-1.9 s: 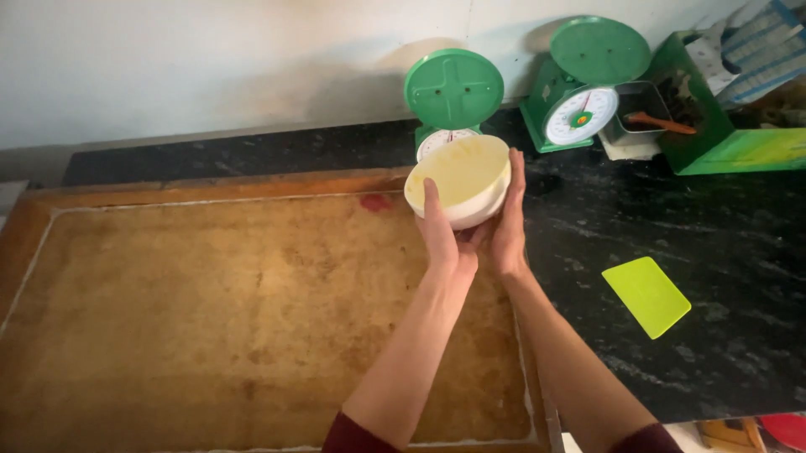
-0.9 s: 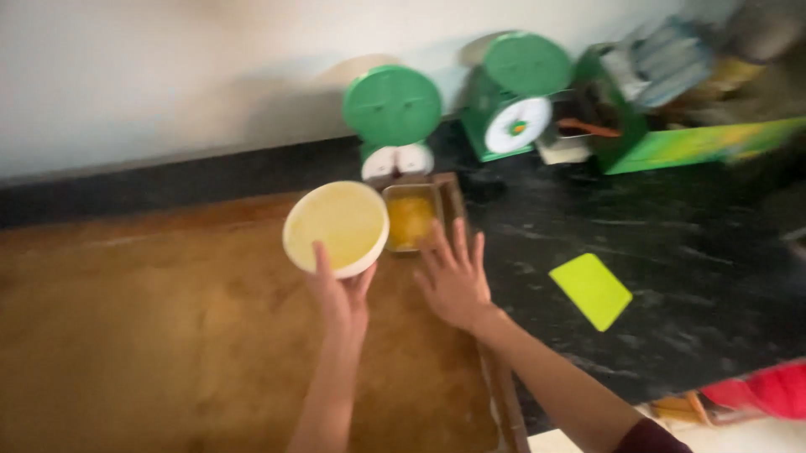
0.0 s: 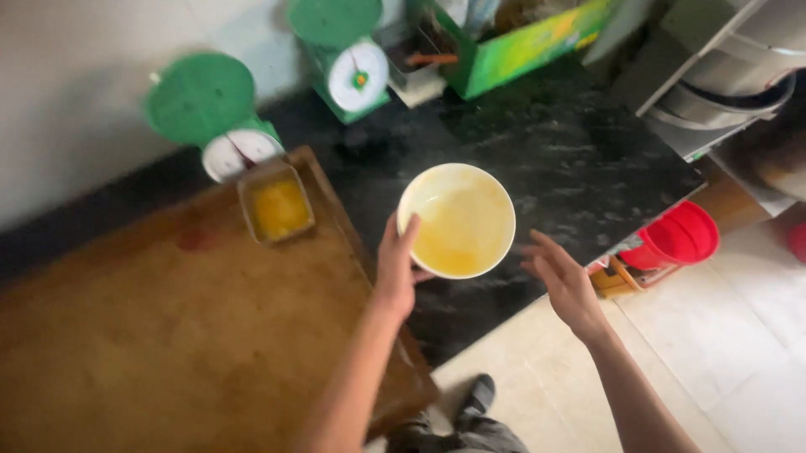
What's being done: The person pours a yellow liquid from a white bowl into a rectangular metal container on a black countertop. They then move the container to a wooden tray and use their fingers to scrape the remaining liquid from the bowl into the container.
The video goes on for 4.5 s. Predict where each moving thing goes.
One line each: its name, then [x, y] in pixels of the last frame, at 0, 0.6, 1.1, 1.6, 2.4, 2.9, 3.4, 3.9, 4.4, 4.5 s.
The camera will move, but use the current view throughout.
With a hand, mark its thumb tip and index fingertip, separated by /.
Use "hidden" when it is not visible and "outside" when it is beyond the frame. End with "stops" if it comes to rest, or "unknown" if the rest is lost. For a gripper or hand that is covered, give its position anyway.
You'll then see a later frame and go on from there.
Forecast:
white bowl: [456, 220] [522, 332] [396, 251] [307, 204] [306, 211] [280, 219] [275, 224] [247, 222] [208, 207] [214, 205]
left hand: [414, 214]/[404, 207] [508, 268]/[524, 277] [349, 256]/[363, 201] [292, 234]/[254, 187] [274, 228]/[264, 201] [261, 231]/[251, 196] [227, 210]/[250, 177] [186, 197]/[215, 166] [162, 222]/[161, 166] [172, 222]/[165, 165]
right hand: [538, 260]/[533, 232] [531, 229]/[486, 269] [483, 218]/[436, 202] [387, 265]/[366, 219] [366, 245]/[347, 230] [329, 177]/[329, 191] [308, 178]/[309, 176] [288, 244]/[273, 233] [259, 162]/[261, 157] [257, 158]/[257, 153]

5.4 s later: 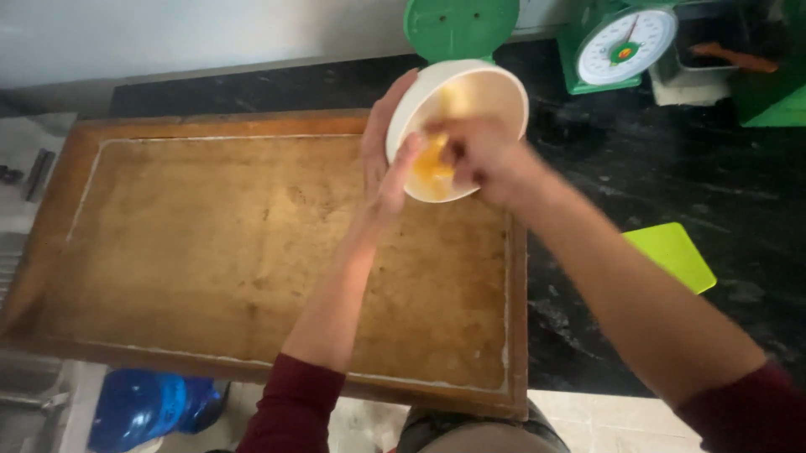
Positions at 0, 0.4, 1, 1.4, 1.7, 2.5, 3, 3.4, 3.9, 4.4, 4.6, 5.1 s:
white bowl: [456, 128] [415, 131] [407, 110] [422, 117] [410, 120] [445, 110] [471, 115] [466, 116] [443, 118] [439, 115] [436, 115] [434, 119]
left hand: [415, 138]/[411, 82] [376, 136]/[374, 80] [369, 112]/[372, 67] [386, 110]/[389, 67] [365, 109]/[383, 66] [424, 130]/[417, 71] [463, 122]/[455, 69] [471, 117]/[456, 66] [446, 118]/[429, 72] [437, 110]/[421, 68] [427, 102]/[417, 63] [427, 78]/[443, 52]
right hand: [445, 136]/[430, 137] [435, 153]/[429, 150] [449, 113]/[448, 100] [412, 116]/[418, 89] [405, 179]/[393, 141] [404, 194]/[395, 143] [430, 187]/[435, 133] [436, 189]/[468, 142] [446, 218]/[469, 166] [445, 201]/[466, 167] [446, 223]/[463, 175] [498, 106]/[445, 63]

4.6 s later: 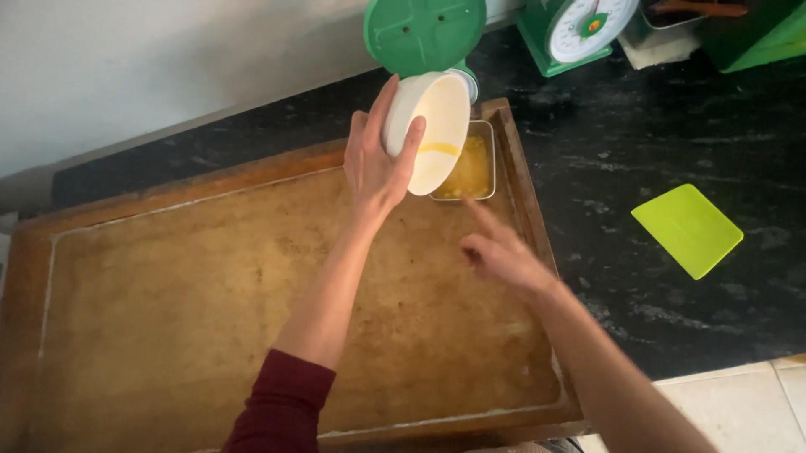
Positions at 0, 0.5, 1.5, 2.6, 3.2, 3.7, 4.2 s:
white bowl: [427, 131] [430, 138] [425, 109] [442, 120] [393, 141] [387, 163] [393, 182]
left hand: [417, 120]/[393, 80] [418, 97]/[422, 63] [409, 140]/[394, 78] [430, 158]/[412, 88] [367, 150]/[343, 104] [340, 158]/[333, 133] [370, 175]/[349, 131]
right hand: [463, 241]/[464, 184] [491, 106]/[423, 73] [461, 221]/[435, 155] [423, 217]/[419, 157] [449, 240]/[461, 173] [465, 234]/[458, 185] [435, 164]/[433, 171]

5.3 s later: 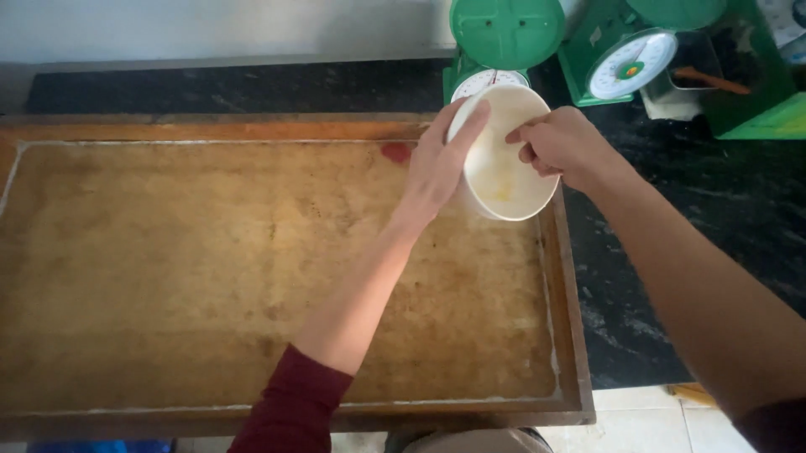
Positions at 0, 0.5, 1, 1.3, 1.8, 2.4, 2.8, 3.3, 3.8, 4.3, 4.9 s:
white bowl: [506, 152] [504, 163] [494, 181] [503, 180] [508, 150] [502, 171] [511, 159] [503, 160] [515, 145] [513, 143] [517, 136]
left hand: [488, 102]/[470, 96] [504, 97]/[496, 96] [487, 87]/[487, 155] [499, 95]/[511, 150] [532, 74]/[534, 91] [540, 101]/[539, 107] [554, 95]/[539, 98] [553, 92]/[533, 81] [550, 84]/[538, 74] [555, 77]/[540, 63] [561, 81]/[542, 62]
right hand: [516, 136]/[510, 143] [508, 119]/[502, 119] [483, 128]/[475, 130] [473, 194]/[453, 180] [529, 127]/[510, 120] [489, 212]/[455, 191] [482, 190]/[463, 163] [519, 162]/[500, 136] [502, 186]/[482, 163] [516, 141]/[508, 111] [540, 141]/[532, 117]

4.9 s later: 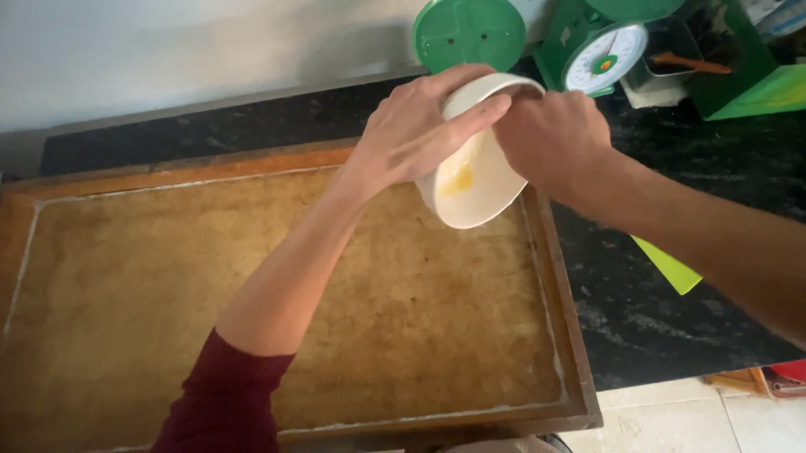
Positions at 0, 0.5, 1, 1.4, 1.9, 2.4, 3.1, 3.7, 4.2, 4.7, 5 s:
white bowl: [479, 151] [502, 124] [514, 150] [504, 164] [457, 152] [464, 151] [476, 167] [425, 164] [444, 169] [467, 151] [454, 147]
rectangular metal container: hidden hidden [512, 171] [512, 171] [512, 171] [512, 171] [512, 171] [512, 171] [515, 168] [526, 164] [537, 161]
left hand: [504, 98]/[497, 76] [497, 92]/[492, 46] [531, 134]/[520, 84] [523, 145]/[508, 105] [467, 118]/[444, 96] [469, 111]/[452, 97] [483, 140]/[471, 107] [413, 129]/[398, 119] [440, 124]/[430, 140] [458, 163]/[402, 142] [426, 147]/[396, 107]
right hand: [519, 147]/[508, 124] [496, 221]/[464, 147] [455, 243]/[435, 176] [473, 237]/[467, 169] [473, 242]/[485, 183] [496, 243]/[484, 177] [497, 227]/[471, 159] [475, 243]/[481, 191] [492, 203]/[501, 163] [473, 204]/[528, 156] [480, 238]/[521, 156]

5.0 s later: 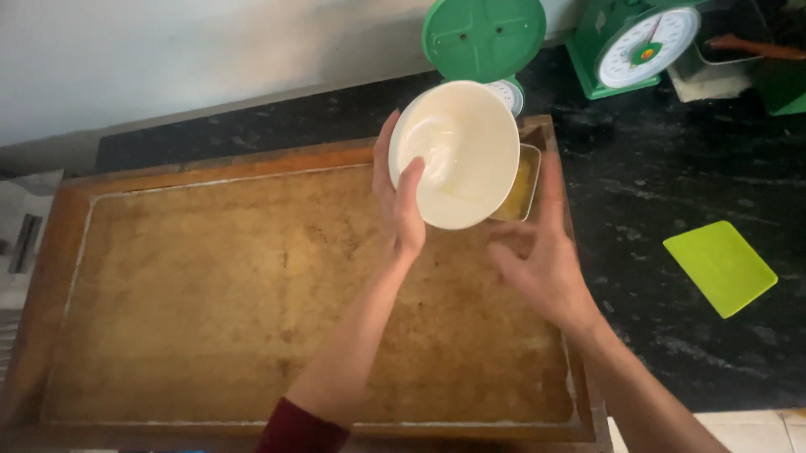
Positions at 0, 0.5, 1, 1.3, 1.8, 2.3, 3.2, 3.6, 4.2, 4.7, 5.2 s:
white bowl: [453, 155] [479, 171] [455, 204] [434, 224] [412, 236] [405, 237] [399, 251] [414, 272] [417, 297] [412, 307] [416, 257]
rectangular metal container: [521, 184] [521, 184] [521, 184] [521, 184] [503, 179] [501, 182] [493, 192] stops
left hand: [422, 156]/[396, 112] [462, 174]/[449, 109] [452, 182]/[459, 139] [420, 191]/[408, 197] [395, 205]/[389, 220] [386, 205]/[380, 222] [378, 217]/[387, 221] [419, 236]/[425, 225] [419, 259]/[439, 263] [403, 263]/[408, 282] [386, 226]/[403, 234]
right hand: [479, 252]/[529, 164] [461, 276]/[441, 195] [525, 244]/[467, 181] [515, 250]/[505, 169] [475, 253]/[496, 197] [478, 260]/[492, 194] [469, 293]/[430, 239] [494, 305]/[428, 264] [522, 281]/[446, 257] [470, 247]/[493, 187] [480, 285]/[501, 225]

